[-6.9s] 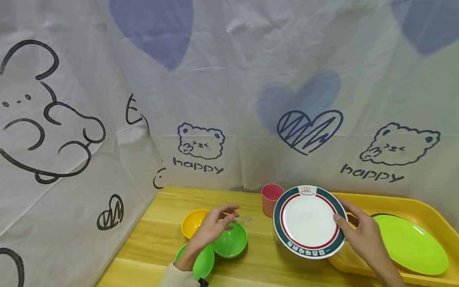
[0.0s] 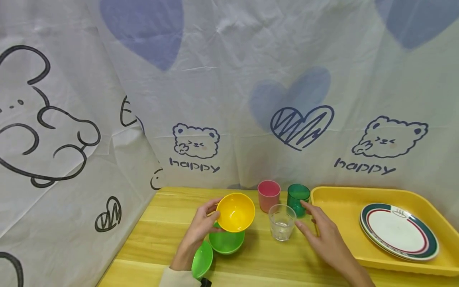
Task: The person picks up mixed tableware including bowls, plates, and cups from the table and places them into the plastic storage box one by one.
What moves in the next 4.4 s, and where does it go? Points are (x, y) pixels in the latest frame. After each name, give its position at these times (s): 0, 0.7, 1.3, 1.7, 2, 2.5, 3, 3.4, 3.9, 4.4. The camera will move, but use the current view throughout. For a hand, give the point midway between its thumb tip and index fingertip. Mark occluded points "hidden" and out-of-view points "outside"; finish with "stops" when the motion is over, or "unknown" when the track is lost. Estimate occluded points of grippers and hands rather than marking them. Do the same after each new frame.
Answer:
yellow bowl: (235, 213) (258, 225) (270, 224) (277, 220) (295, 209) (329, 196) (339, 202) (339, 205) stops
green bowl: (197, 260) (197, 260) (197, 260) (197, 260) (197, 260) (197, 260) (197, 260) (192, 259) (193, 259) (188, 253)
left hand: (222, 203) (243, 211) (253, 210) (258, 207) (243, 209) (214, 221) (203, 233) (199, 236) (195, 238) (188, 233)
right hand: (292, 207) (271, 211) (279, 209) (286, 203) (304, 194) (337, 185) (348, 192) (349, 196) (346, 198) (344, 200)

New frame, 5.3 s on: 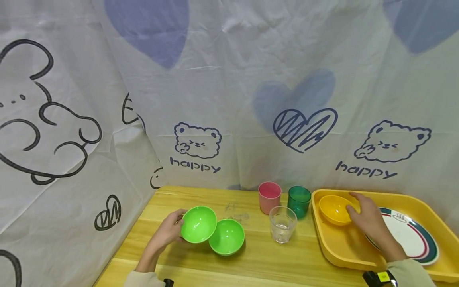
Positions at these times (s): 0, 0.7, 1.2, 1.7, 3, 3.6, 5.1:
green bowl: (198, 225) (212, 211) (230, 209) (246, 211) (275, 219) (281, 221) (342, 203)
left hand: (189, 213) (201, 201) (216, 200) (230, 201) (256, 205) (261, 205) (220, 220)
right hand: (341, 197) (328, 198) (318, 199) (306, 200) (281, 204) (288, 202) (351, 193)

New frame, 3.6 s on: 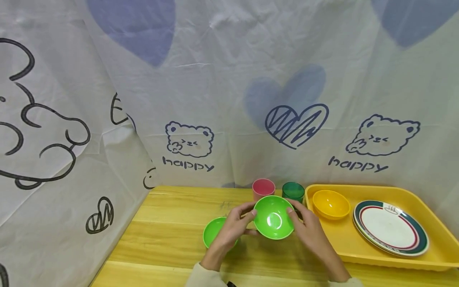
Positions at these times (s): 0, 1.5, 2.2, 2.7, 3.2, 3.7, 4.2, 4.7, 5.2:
green bowl: (274, 218) (335, 198) (330, 199) stops
green bowl: (219, 234) (221, 236) (221, 236) (220, 233) (217, 219) (220, 214) (228, 211) (235, 212) (239, 212)
left hand: (255, 203) (214, 218) (211, 219) (210, 218) (205, 208) (207, 204) (213, 202) (219, 202) (223, 202)
right hand: (281, 199) (344, 188) (341, 192) (341, 194) (342, 194) (335, 195) (325, 197) (318, 198) (310, 197)

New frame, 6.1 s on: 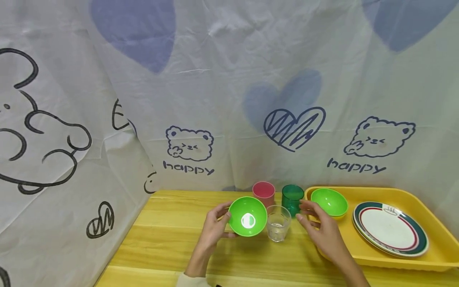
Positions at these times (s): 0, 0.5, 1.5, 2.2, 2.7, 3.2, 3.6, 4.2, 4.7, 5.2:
green bowl: (247, 216) (253, 219) (267, 219) (292, 204) (321, 188) (327, 192) (328, 193) (328, 197) stops
left hand: (231, 204) (236, 206) (249, 205) (259, 204) (269, 215) (270, 216) (271, 215) (271, 214) (270, 213) (266, 205)
right hand: (293, 203) (281, 207) (276, 206) (302, 192) (331, 179) (335, 184) (336, 187) (338, 192) (340, 190) (336, 185)

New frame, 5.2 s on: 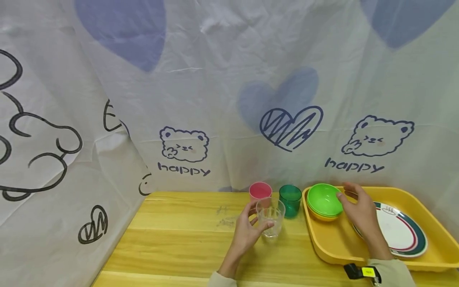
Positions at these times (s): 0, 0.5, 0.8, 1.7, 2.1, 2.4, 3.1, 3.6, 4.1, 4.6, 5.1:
clear plastic cup: (270, 218) (265, 210) (264, 208) (268, 210) (272, 214) (274, 214) (295, 210) (315, 205) (342, 208) (347, 223) (344, 228)
left hand: (263, 207) (258, 201) (256, 198) (259, 199) (263, 203) (265, 203) (258, 194) (257, 188) (256, 188) (255, 189) (250, 190)
right hand: (333, 185) (327, 184) (316, 186) (289, 197) (278, 203) (276, 205) (293, 199) (312, 194) (335, 198) (340, 214) (338, 218)

